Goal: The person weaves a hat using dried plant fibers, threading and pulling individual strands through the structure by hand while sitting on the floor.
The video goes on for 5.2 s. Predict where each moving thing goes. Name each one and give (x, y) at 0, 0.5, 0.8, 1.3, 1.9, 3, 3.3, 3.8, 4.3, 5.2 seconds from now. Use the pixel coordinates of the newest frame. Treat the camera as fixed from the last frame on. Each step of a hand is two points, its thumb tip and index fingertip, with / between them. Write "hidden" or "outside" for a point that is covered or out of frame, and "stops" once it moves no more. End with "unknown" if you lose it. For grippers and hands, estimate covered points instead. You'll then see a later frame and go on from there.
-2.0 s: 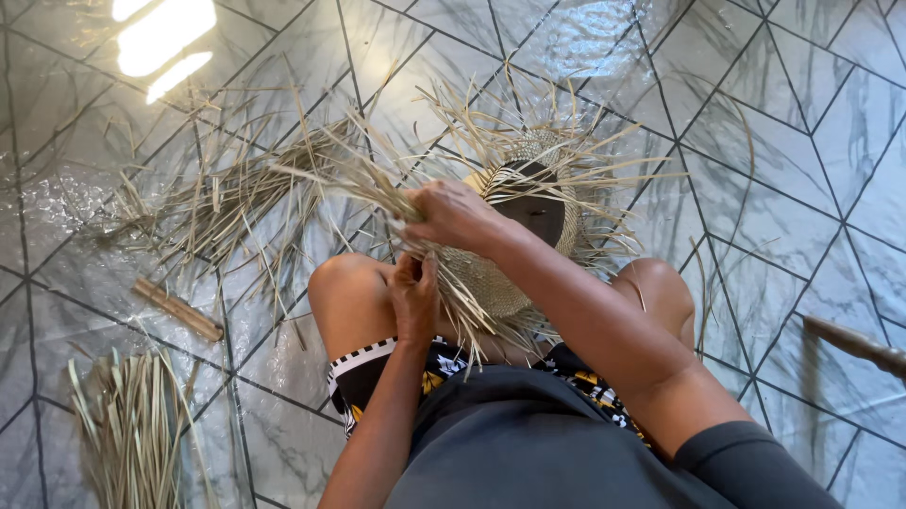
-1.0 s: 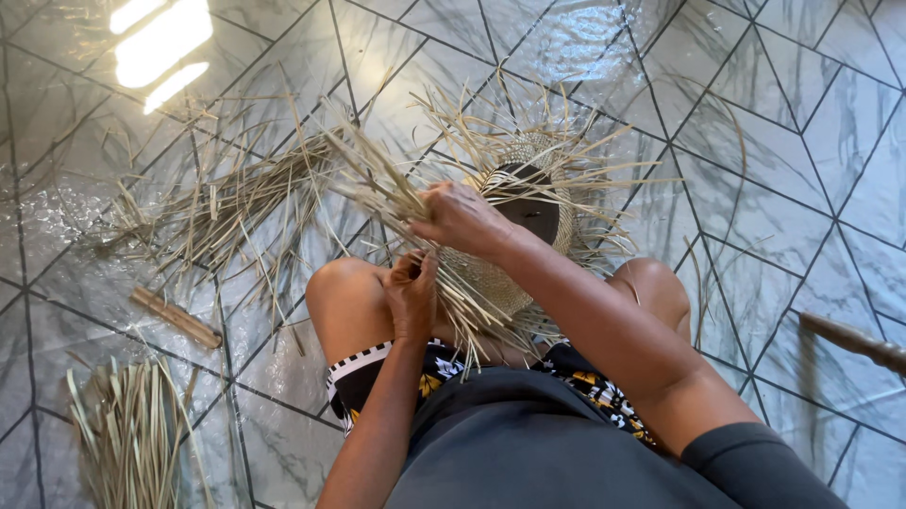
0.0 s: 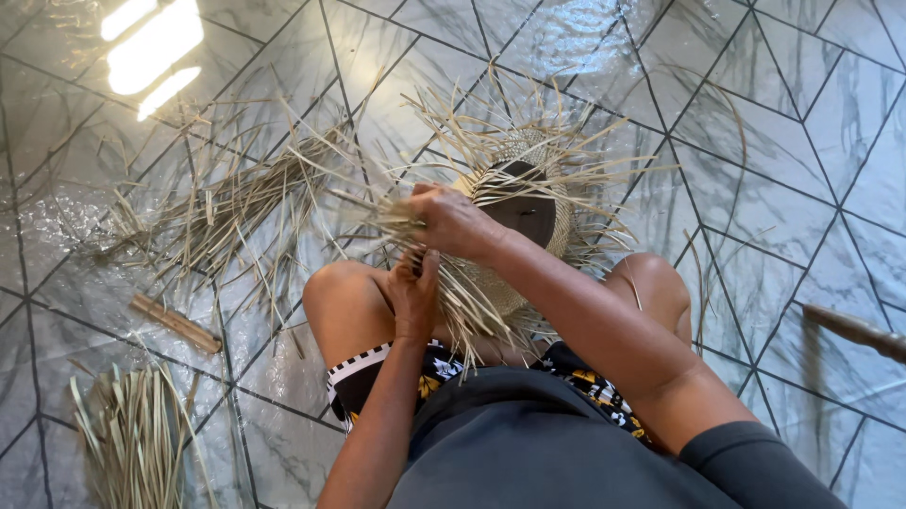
left hand: (426, 248)/(432, 268) (427, 240)/(432, 241) (434, 243)/(444, 249) (431, 238)/(434, 256) (439, 239)/(436, 244) (436, 229)/(442, 241) (445, 237)/(443, 235) (444, 230)/(445, 236) (435, 233)/(442, 250) (443, 227)/(450, 236)
right hand: (403, 238)/(409, 235) (442, 256)/(438, 254) (438, 248)/(434, 248) (435, 237)/(452, 231) (455, 259)/(451, 257) (441, 241)/(447, 240) (446, 231)/(440, 221) (460, 254)/(457, 252) (421, 206)/(429, 214) (447, 232)/(454, 231)

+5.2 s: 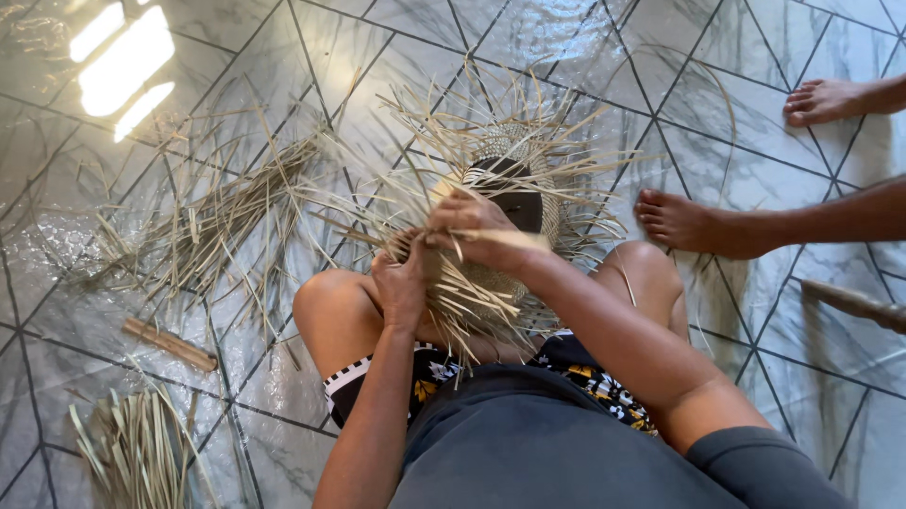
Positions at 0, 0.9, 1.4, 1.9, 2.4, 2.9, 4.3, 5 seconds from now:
left hand: (424, 235)/(433, 243) (427, 238)/(423, 248) (437, 232)/(428, 242) (432, 230)/(427, 257) (439, 229)/(432, 239) (438, 231)/(422, 244) (435, 218)/(421, 237) (448, 220)/(430, 230)
right hand: (428, 241)/(435, 239) (390, 209)/(388, 199) (450, 253)/(446, 246) (416, 234)/(422, 218) (436, 228)/(437, 222) (453, 246)/(444, 236) (438, 207)/(434, 207) (442, 210)/(436, 192)

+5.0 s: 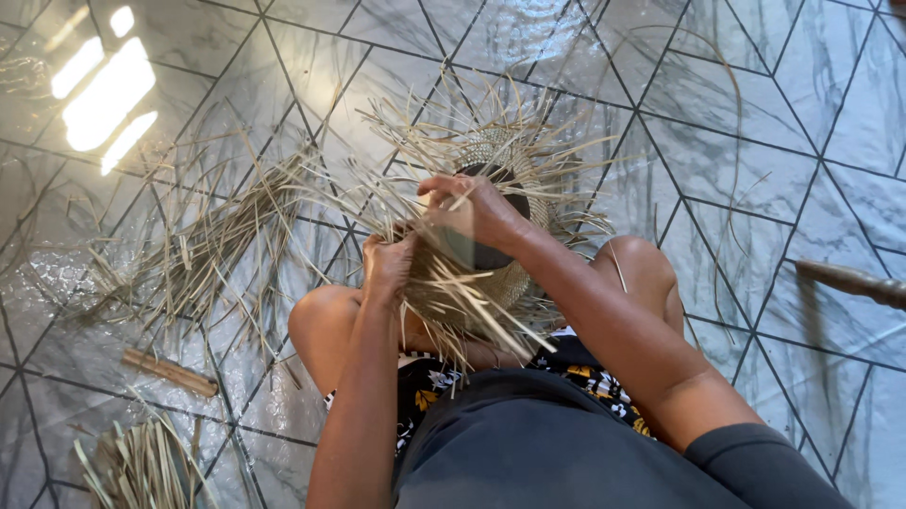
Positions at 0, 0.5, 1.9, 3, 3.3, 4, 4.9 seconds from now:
left hand: (435, 231)/(419, 242) (426, 235)/(420, 237) (429, 233)/(417, 243) (441, 225)/(433, 238) (436, 227)/(429, 238) (425, 208)/(418, 212) (449, 213)/(434, 224)
right hand: (427, 222)/(420, 204) (429, 226)/(437, 224) (448, 220)/(441, 222) (442, 247)/(446, 246) (450, 229)/(440, 225) (465, 278)/(443, 264) (436, 241)/(426, 257)

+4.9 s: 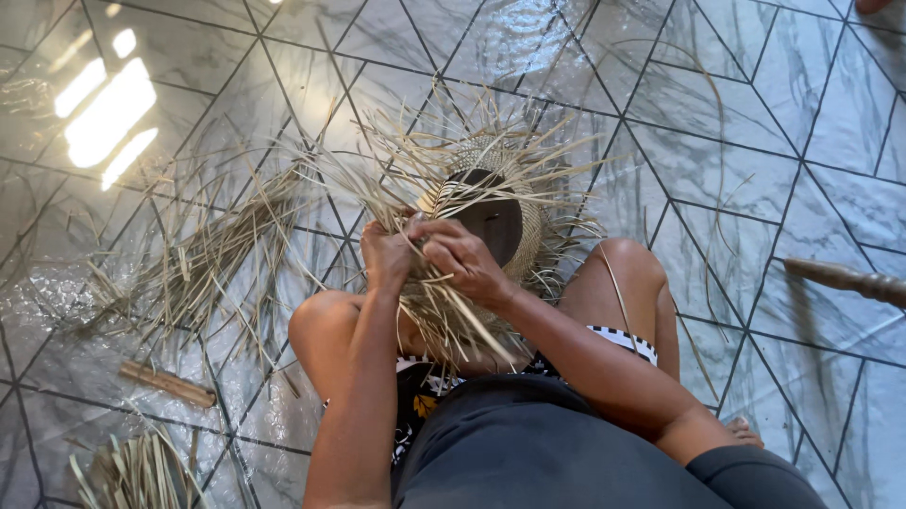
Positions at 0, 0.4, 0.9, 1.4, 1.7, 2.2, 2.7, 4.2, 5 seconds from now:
left hand: (439, 216)/(424, 228) (433, 217)/(424, 225) (433, 215)/(418, 230) (430, 216)/(422, 230) (427, 225)/(423, 239) (426, 230)/(419, 240) (427, 229)/(419, 241) (378, 268)/(398, 287) (356, 354)/(360, 347)
right hand: (426, 243)/(417, 259) (482, 271)/(483, 289) (454, 226)/(450, 223) (443, 253)/(449, 245) (469, 272)/(473, 260) (601, 329)/(590, 325) (618, 335)/(612, 338) (382, 283)/(383, 279) (410, 255)/(411, 253)

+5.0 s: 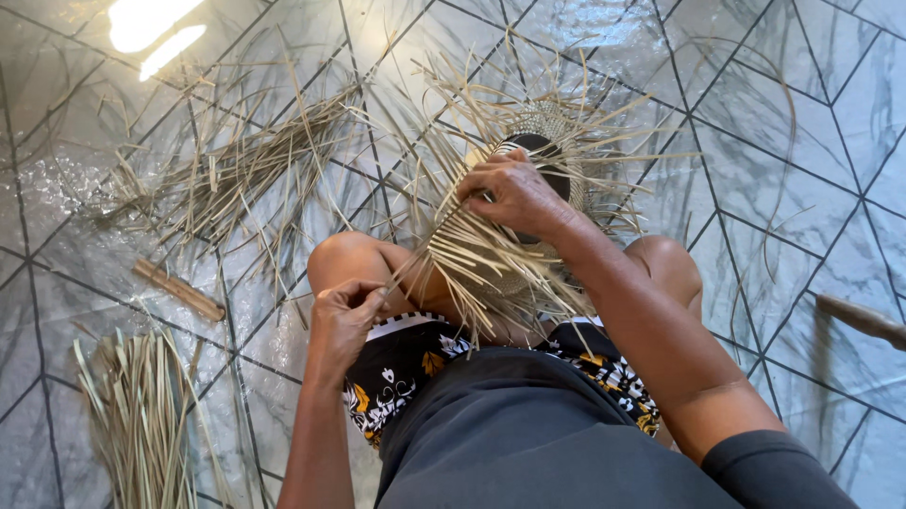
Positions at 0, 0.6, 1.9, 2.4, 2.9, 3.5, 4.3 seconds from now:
left hand: (385, 294)/(389, 289) (356, 332)/(360, 325) (425, 236)/(422, 235) (419, 243)/(423, 243) (425, 244)/(425, 243) (421, 248)/(418, 243) (424, 241)/(422, 238)
right hand: (462, 205)/(462, 204) (451, 210)/(453, 208) (452, 206)/(459, 205) outside/(638, 14) outside (481, 218)/(500, 213) (481, 220)/(497, 194)

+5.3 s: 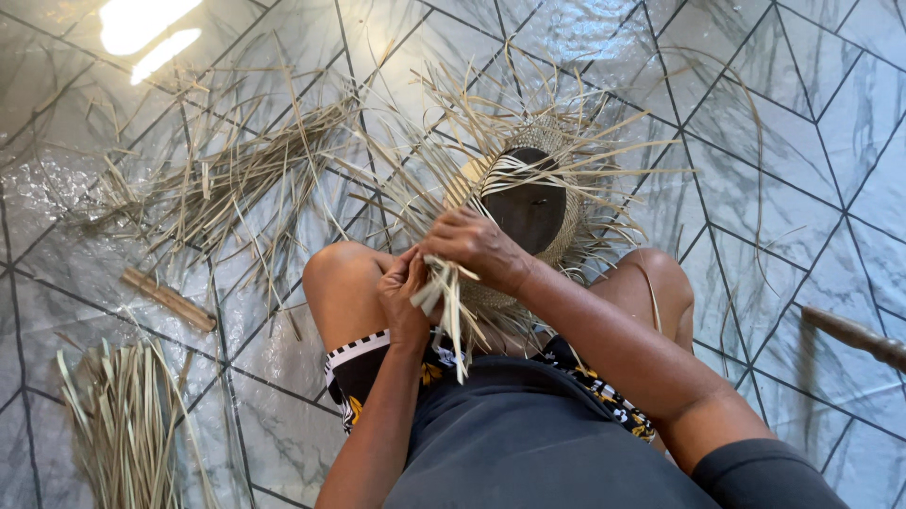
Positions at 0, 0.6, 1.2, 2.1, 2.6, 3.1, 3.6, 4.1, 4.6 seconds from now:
left hand: (425, 252)/(428, 243) (430, 251)/(434, 245) (421, 245)/(424, 245) (425, 243)/(426, 242) (428, 243)/(431, 255) (439, 235)/(438, 241) (434, 239)/(438, 250) (435, 231)/(437, 232) (438, 232)/(440, 244)
right hand: (429, 259)/(430, 255) (412, 245)/(416, 241) (437, 267)/(433, 260) (447, 259)/(440, 256) (412, 225)/(423, 232) (432, 245)/(439, 241) (429, 228)/(432, 230) (432, 243)/(440, 233) (428, 214)/(429, 222)

